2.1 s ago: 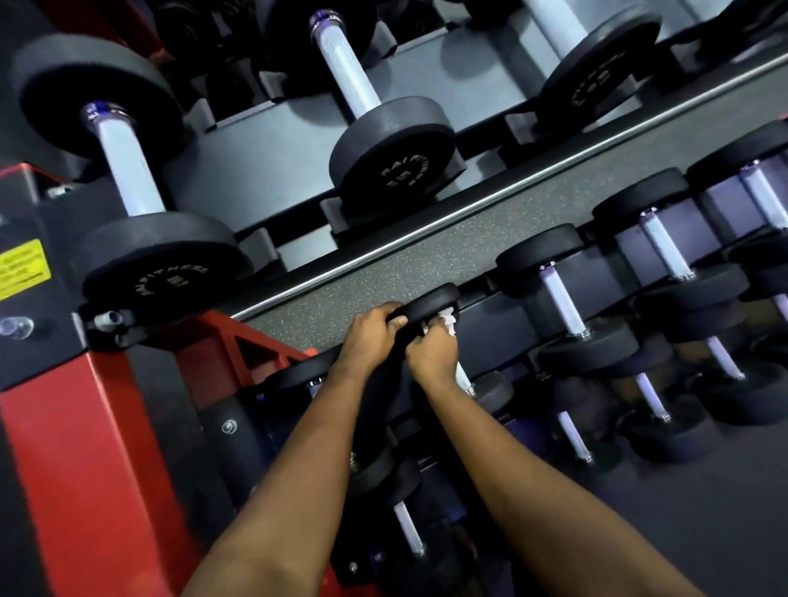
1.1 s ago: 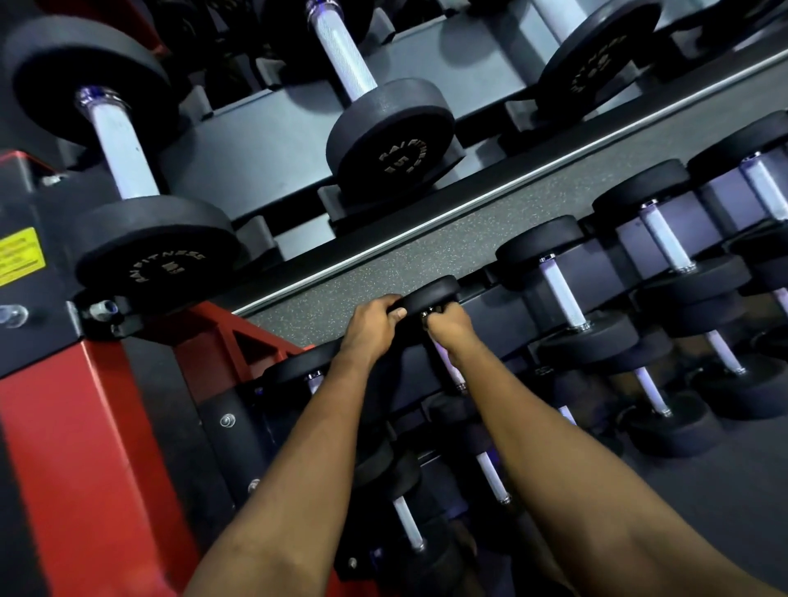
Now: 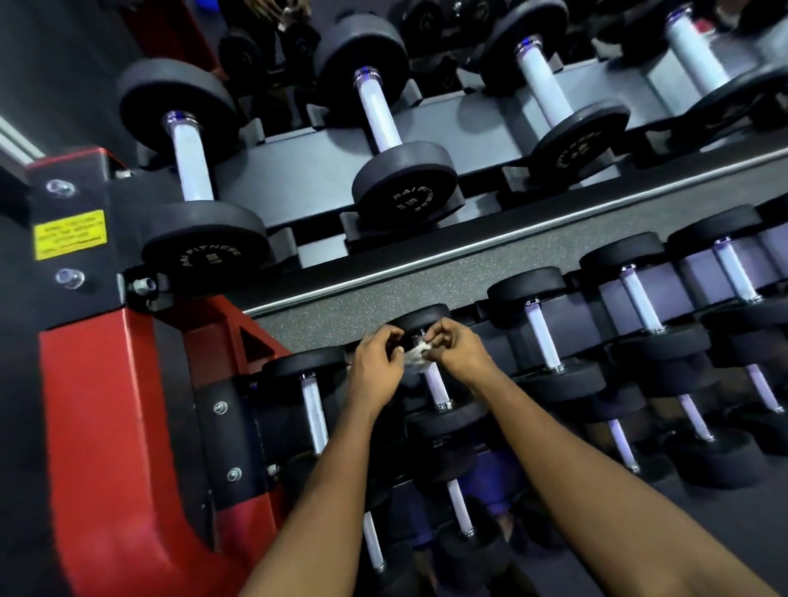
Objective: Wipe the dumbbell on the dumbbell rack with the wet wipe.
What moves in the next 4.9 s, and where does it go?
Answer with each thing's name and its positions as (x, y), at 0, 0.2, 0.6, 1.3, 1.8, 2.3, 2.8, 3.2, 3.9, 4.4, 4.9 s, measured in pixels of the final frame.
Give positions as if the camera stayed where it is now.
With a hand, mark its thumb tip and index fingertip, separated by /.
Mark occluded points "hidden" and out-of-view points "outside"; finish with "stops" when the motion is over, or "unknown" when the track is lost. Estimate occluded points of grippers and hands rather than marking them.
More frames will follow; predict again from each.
white wet wipe: (416, 356) (413, 359) (404, 353) (422, 341) (425, 341) (417, 341) (421, 342) (425, 343) (423, 360) (432, 348) (417, 348)
left hand: (398, 356)/(404, 340) (406, 366)/(406, 361) (402, 366)/(400, 361) (419, 348)/(418, 346) (437, 351)/(429, 345) (445, 348)/(426, 348) (418, 347)/(414, 349) (418, 349)/(418, 348) (410, 376)/(416, 357) (392, 362)/(389, 341) (396, 337)/(404, 309)
right hand: (424, 359)/(426, 345) (424, 353)/(426, 343) (446, 329)/(421, 303) (452, 323)/(421, 305) (451, 323)/(421, 304) (453, 323)/(421, 306) (449, 322)/(421, 304) (449, 323)/(421, 303) (465, 338)/(457, 329) (438, 352)/(449, 337) (422, 343)/(428, 349)

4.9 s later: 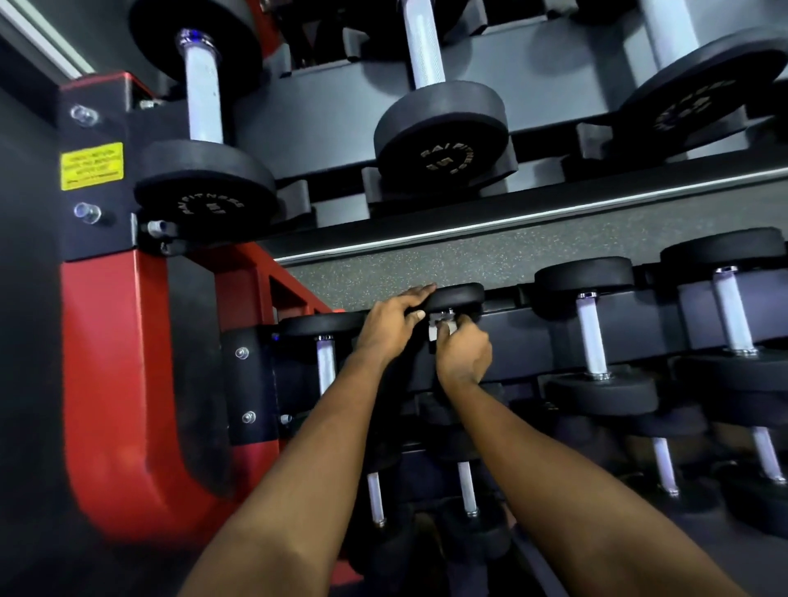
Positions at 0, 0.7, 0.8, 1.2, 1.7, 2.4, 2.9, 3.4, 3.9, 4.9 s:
white wet wipe: (441, 327) (450, 349) (454, 370) (449, 369) (445, 353) (450, 324) hidden hidden hidden (444, 337)
right hand: (447, 324)/(453, 331) (464, 365)/(462, 364) (466, 379)/(470, 373) (454, 364)/(460, 366) (439, 379)/(463, 341) (426, 341)/(445, 332) (429, 333)/(435, 330) (417, 331)/(428, 320) (414, 329)/(425, 320) (437, 321)/(430, 327)

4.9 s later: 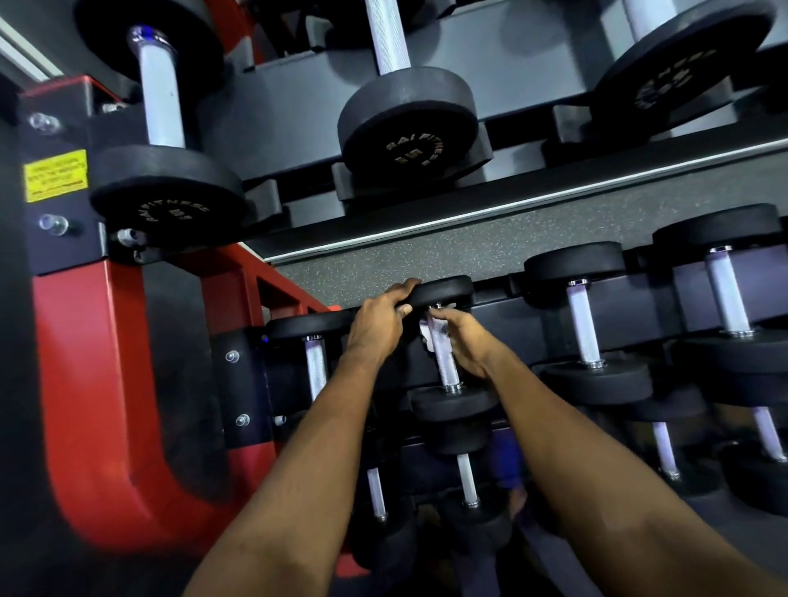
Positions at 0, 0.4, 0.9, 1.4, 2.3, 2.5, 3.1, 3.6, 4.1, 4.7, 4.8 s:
white wet wipe: (431, 332) (436, 329) (445, 338) (457, 329) (389, 381) (356, 399) (328, 402) (323, 405) (324, 411) (295, 419) (294, 420)
left hand: (408, 308)/(415, 279) (407, 308)/(416, 277) (405, 310)/(415, 278) (396, 303)/(402, 296) (364, 383)/(370, 373) (320, 404)/(326, 398) (294, 431)/(293, 420) (291, 430)/(284, 418) (322, 448)/(266, 430) (347, 443)/(267, 431) (345, 443)/(269, 429)
right hand: (423, 316)/(417, 323) (429, 343)/(425, 342) (432, 360)/(435, 357) (461, 335)/(464, 319) (395, 374)/(401, 372) (368, 391)/(368, 389) (335, 405)/(335, 400) (319, 415)/(319, 409) (326, 418)/(323, 414) (297, 413)/(301, 401) (299, 413)/(304, 401)

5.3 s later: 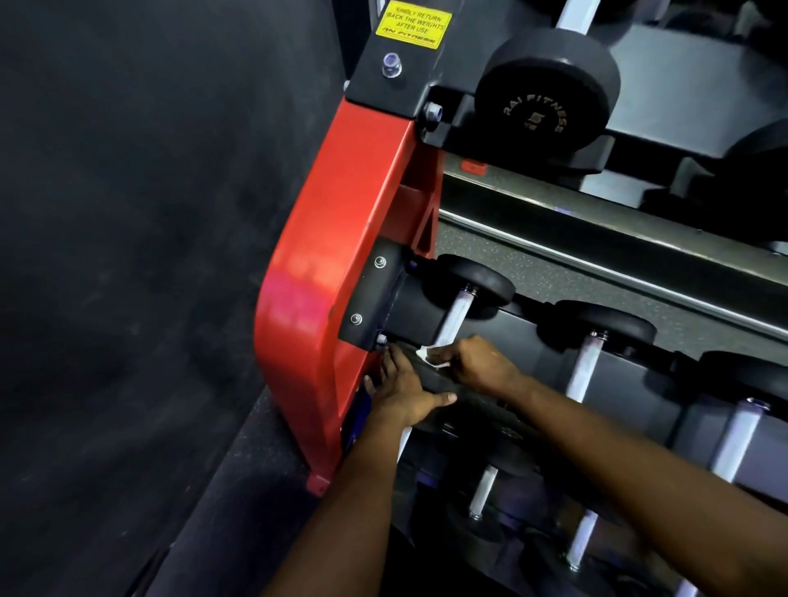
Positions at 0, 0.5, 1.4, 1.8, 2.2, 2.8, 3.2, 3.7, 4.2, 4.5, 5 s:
white wet wipe: (431, 357) (463, 363) (453, 358) (455, 360) (428, 295) (444, 291) (447, 293) (470, 299) (479, 301) (476, 298) (472, 310)
right hand: (444, 368)/(424, 357) (475, 367)/(463, 363) (443, 361)/(443, 357) (451, 363)/(452, 362) (448, 311)/(433, 297) (462, 301)/(458, 303) (463, 303)/(455, 302) (492, 330)/(472, 308) (476, 299)/(481, 310) (475, 299)/(475, 306) (466, 311)/(464, 298)

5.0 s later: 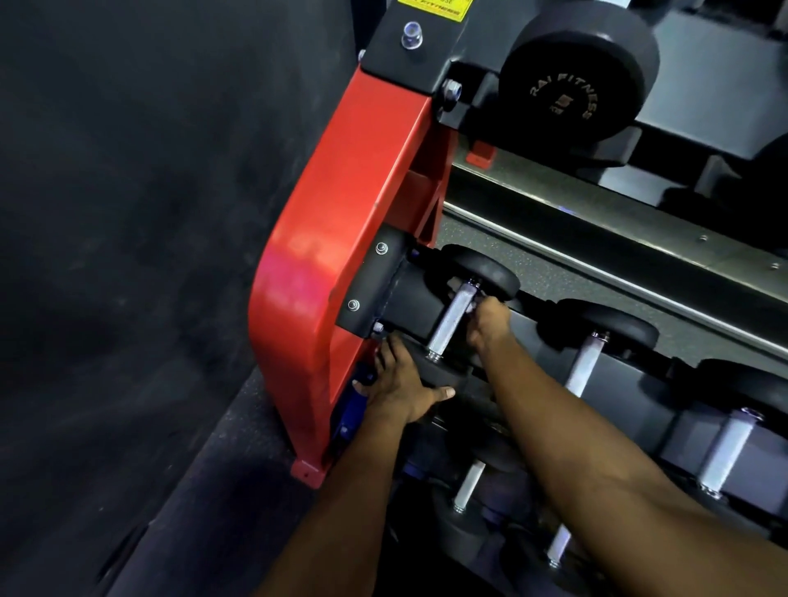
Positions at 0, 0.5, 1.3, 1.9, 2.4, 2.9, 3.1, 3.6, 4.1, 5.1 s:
white wet wipe: (474, 303) (480, 303) (471, 304) (465, 298) (454, 300) (451, 300) (453, 297) (444, 312) (437, 334) (453, 316)
right hand: (467, 304)/(467, 290) (476, 302)/(480, 302) (466, 331)/(464, 307) (482, 338)/(458, 298) (465, 334)/(440, 303) (460, 325)/(438, 302) (462, 328)/(443, 299) (458, 338)/(438, 313) (451, 356)/(427, 336) (475, 346)/(451, 317)

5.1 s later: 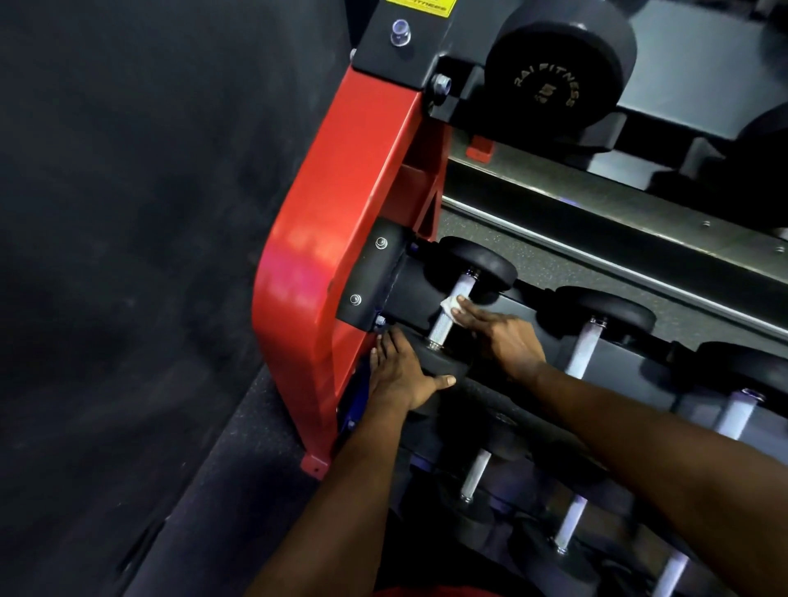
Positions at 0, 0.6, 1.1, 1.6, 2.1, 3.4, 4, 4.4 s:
white wet wipe: (452, 306) (465, 308) (473, 291) (462, 292) (456, 303) (449, 310) (450, 336) (434, 319)
right hand: (474, 335)/(450, 307) (473, 342)/(458, 308) (469, 297)/(471, 291) (451, 291)/(454, 289) (448, 294)/(443, 300) (441, 301)/(435, 312) (444, 330)/(446, 339) (430, 318)/(433, 323)

